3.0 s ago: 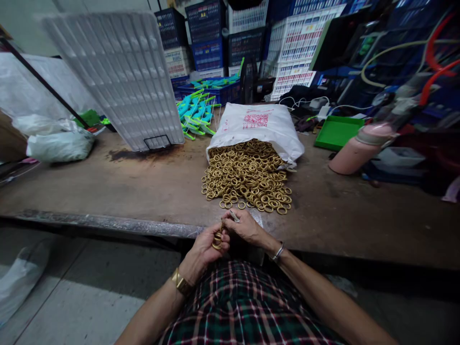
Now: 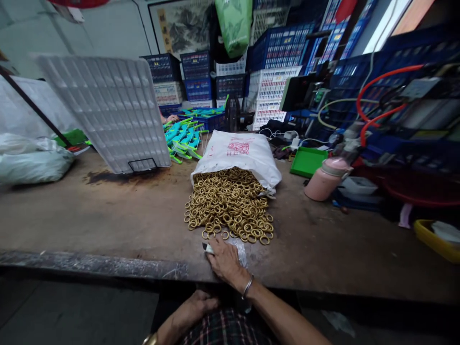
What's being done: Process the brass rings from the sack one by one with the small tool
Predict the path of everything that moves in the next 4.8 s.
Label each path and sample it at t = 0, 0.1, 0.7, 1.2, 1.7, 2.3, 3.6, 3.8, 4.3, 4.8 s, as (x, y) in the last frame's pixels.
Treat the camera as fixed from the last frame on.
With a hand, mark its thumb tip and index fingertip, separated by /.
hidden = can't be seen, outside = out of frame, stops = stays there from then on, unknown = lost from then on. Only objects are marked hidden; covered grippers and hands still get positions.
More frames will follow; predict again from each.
small white-handled trimming knife: (208, 248) (209, 245) (231, 244) (231, 251) (229, 252) (221, 263) (226, 240) (231, 240) (231, 245) (227, 249)
brass ring: hidden hidden (223, 256) (218, 262) (218, 261) (215, 262) (204, 269) hidden hidden hidden
brass ring: hidden hidden (224, 234) (224, 234) (224, 234) (224, 234) (223, 247) (223, 249) (219, 259) (216, 260)
right hand: (211, 253)/(208, 244) (211, 252)/(209, 244) (222, 252)/(223, 253) (221, 254)/(224, 263) (220, 255)/(223, 265) (226, 271)/(220, 271) (228, 242)/(228, 240) (228, 244)/(229, 247) (220, 252)/(222, 254) (217, 250)/(221, 262)

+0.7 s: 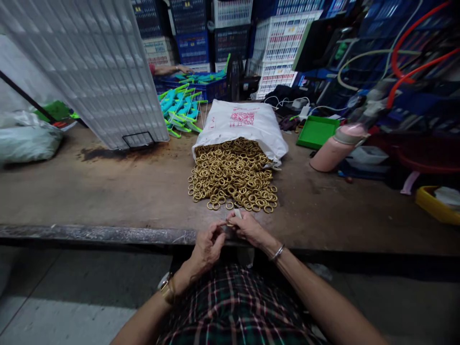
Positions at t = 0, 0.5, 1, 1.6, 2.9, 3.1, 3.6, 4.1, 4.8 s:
small white-handled trimming knife: (237, 213) (237, 218) (235, 219) (227, 229) (231, 210) (237, 210) (237, 213) (233, 217) (225, 227)
brass ring: (229, 223) (225, 228) (225, 228) (223, 228) (212, 234) hidden hidden hidden hidden
brass ring: (229, 205) (229, 205) (229, 205) (229, 205) (229, 216) (229, 217) (227, 225) (223, 227) (218, 224)
left hand: (226, 236)/(227, 224) (229, 227)/(227, 229) (226, 225)/(227, 233) (224, 226)/(223, 233) (214, 222)/(215, 228) (218, 222)/(217, 226) (227, 226)/(230, 227) (224, 224)/(224, 230) (220, 222)/(219, 229)
right hand: (228, 220)/(229, 221) (227, 221)/(231, 229) (227, 222)/(230, 231) (233, 235)/(226, 236) (233, 212)/(233, 210) (233, 213)/(234, 216) (227, 219)/(228, 222) (224, 219)/(228, 228) (230, 231)/(224, 230)

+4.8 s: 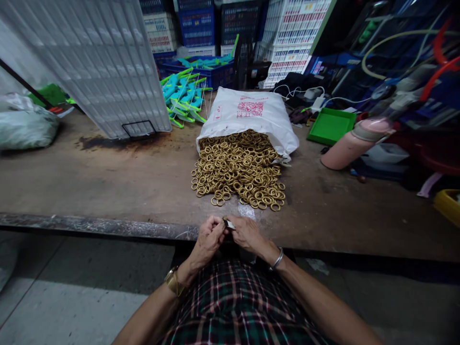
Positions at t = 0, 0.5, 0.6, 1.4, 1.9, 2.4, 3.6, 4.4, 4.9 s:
small white-handled trimming knife: (229, 224) (225, 206) (223, 203) (233, 211) (231, 213) (233, 210) (225, 210) (229, 203) (227, 217)
bunch of brass rings: hidden (213, 240) (210, 240) hidden hidden (215, 240) (215, 254) (204, 236) (208, 238)
brass ring: hidden hidden hidden (223, 216) (222, 219) (222, 221) (224, 231) hidden hidden
brass ring: hidden hidden hidden hidden hidden hidden hidden (225, 204) (217, 220)
left hand: (226, 221)/(224, 227) (219, 227)/(221, 234) (216, 226)/(219, 231) (218, 218)/(216, 217) (225, 220)/(223, 225) (222, 220)/(220, 225) (220, 230)/(218, 238) (208, 218)/(208, 226) (213, 217)/(215, 222)
right hand: (235, 229)/(228, 227) (227, 208)/(227, 203) (224, 205)/(226, 200) (224, 215)/(223, 223) (221, 214)/(226, 225) (225, 213)/(227, 224) (231, 215)/(227, 212) (232, 205)/(229, 202) (221, 218)/(222, 220)

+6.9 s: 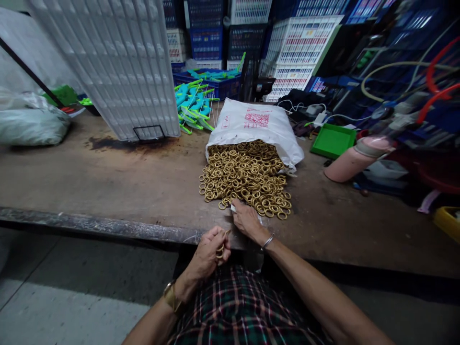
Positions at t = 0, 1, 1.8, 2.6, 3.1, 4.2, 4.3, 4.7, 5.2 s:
small white-handled trimming knife: (232, 208) (243, 207) (242, 212) (237, 216) (233, 221) (233, 214) (235, 214) stops
bunch of brass rings: (219, 251) hidden hidden hidden hidden (217, 231) (217, 231) (216, 233) hidden
brass ring: hidden (234, 211) (234, 216) (232, 215) (229, 220) hidden hidden hidden hidden
left hand: (225, 231)/(226, 242) (225, 212)/(223, 218) (235, 213)/(232, 219) (232, 215)/(232, 222) (232, 216)/(229, 222) (223, 213)/(224, 220) (224, 215)/(223, 220) (224, 217)/(221, 220) (227, 217)/(225, 223)
right hand: (236, 214)/(231, 209) (238, 208)/(238, 211) (236, 211)/(238, 219) (239, 219)/(235, 219) (237, 225)/(231, 221) (226, 219)/(224, 225) (227, 218)/(225, 224) (229, 214)/(226, 218) (228, 211)/(230, 223)

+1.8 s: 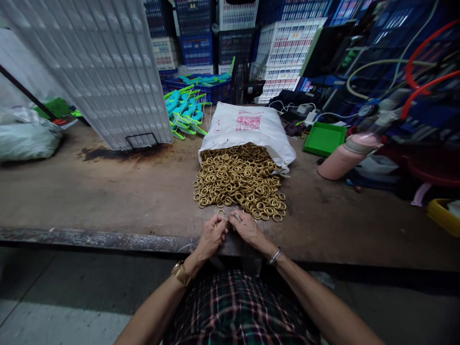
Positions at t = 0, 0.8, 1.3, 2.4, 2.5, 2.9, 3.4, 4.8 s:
small white-handled trimming knife: (236, 217) (232, 221) (228, 226) (227, 220) (229, 220) (231, 220) (231, 218) (222, 228)
left hand: (228, 219)/(227, 225) (225, 222)/(226, 228) (226, 223)/(223, 228) (216, 220)/(217, 227) (217, 222)/(217, 226) (217, 224)/(215, 227) (220, 223)/(219, 229) (215, 223)/(214, 230)
right hand: (230, 216)/(233, 224) (234, 224)/(230, 225) (233, 231)/(226, 227) (220, 226)/(219, 232) (221, 224)/(219, 231) (223, 220)/(220, 224) (222, 217)/(224, 229) (226, 233)/(219, 234)

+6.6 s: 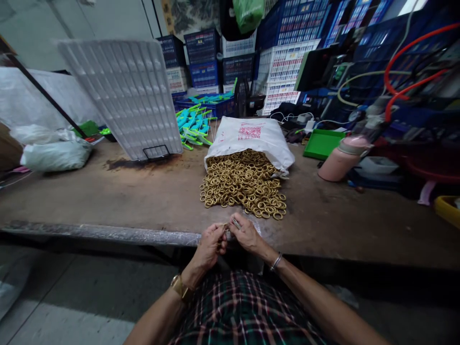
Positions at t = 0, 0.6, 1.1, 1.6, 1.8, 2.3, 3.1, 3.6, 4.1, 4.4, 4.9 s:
small white-handled trimming knife: (236, 224) (243, 223) (241, 230) (240, 222) (242, 214) (241, 195) (237, 228) (237, 228) (240, 226) stops
brass ring: (227, 228) (235, 228) (238, 225) (242, 227) (238, 227) hidden hidden hidden hidden hidden hidden
left hand: (225, 225)/(226, 230) (236, 227)/(235, 235) (240, 222)/(238, 230) (241, 227)/(242, 236) (236, 226)/(237, 236) (229, 226)/(232, 228) (225, 221)/(229, 225) (225, 222)/(231, 228) (227, 223)/(229, 230) (227, 223)/(229, 232) (227, 224)/(229, 235)
right hand: (228, 223)/(231, 227) (235, 223)/(237, 230) (247, 234)/(240, 233) (245, 228)/(241, 225) (247, 217)/(242, 215) (243, 197)/(243, 196) (229, 228)/(226, 231) (231, 229)/(228, 230) (234, 227)/(232, 229) (233, 227)/(232, 230) (231, 224)/(232, 231)

